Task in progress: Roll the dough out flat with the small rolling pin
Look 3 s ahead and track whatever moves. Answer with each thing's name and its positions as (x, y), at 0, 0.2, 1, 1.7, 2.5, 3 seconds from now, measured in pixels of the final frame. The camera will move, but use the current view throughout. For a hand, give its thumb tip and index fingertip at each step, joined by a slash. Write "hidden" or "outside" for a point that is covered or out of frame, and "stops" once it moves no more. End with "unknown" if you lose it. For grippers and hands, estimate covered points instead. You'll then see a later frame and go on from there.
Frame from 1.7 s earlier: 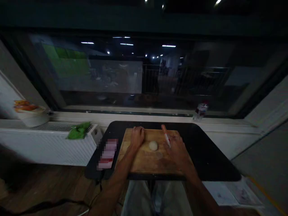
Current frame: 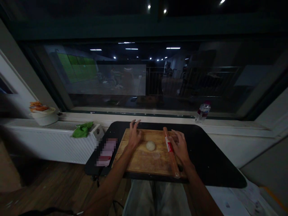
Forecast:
left hand: (140, 129)/(140, 122) (136, 126)/(138, 125) (136, 124)/(138, 131) (137, 123)/(140, 131) (136, 123)/(134, 131) (137, 123)/(137, 129)
right hand: (170, 135)/(170, 131) (174, 135)/(171, 136) (173, 135)/(170, 136) (174, 136)/(170, 136) (173, 136)/(170, 137) (167, 131)/(164, 132)

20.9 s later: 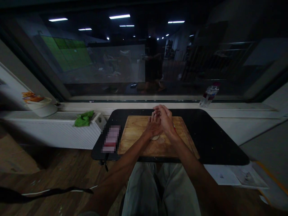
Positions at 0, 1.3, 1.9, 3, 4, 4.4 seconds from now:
small wooden rolling pin with red and white label: (173, 131) (173, 131) (173, 131) (173, 131) (172, 131) (165, 131)
left hand: (163, 124)/(161, 115) (165, 121)/(163, 113) (134, 113)/(142, 112) (128, 117)/(130, 116) (153, 129)/(153, 132) (146, 122)/(147, 121)
right hand: (158, 102)/(155, 109) (168, 103)/(165, 106) (144, 121)/(145, 116) (141, 124)/(143, 117) (168, 133)/(169, 130) (168, 134)/(162, 127)

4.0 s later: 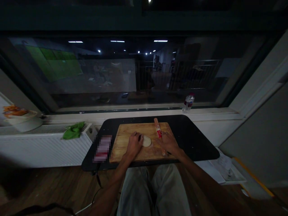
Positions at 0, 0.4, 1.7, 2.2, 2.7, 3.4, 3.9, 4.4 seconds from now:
small wooden rolling pin with red and white label: (160, 135) (152, 135) (149, 139) (149, 137) (148, 137) (148, 138) (150, 139) (150, 135)
left hand: (144, 135)/(143, 138) (136, 128)/(137, 128) (138, 132)/(139, 127) (141, 130)/(140, 128) (140, 136)/(140, 130) (140, 134)/(139, 130) (140, 134)/(139, 130) (142, 132)/(139, 129)
right hand: (157, 138)/(158, 135) (157, 139)/(152, 133) (156, 132)/(156, 125) (154, 131)/(156, 125) (154, 131)/(154, 125) (156, 133)/(156, 133) (157, 133)/(159, 133) (156, 128)/(158, 128)

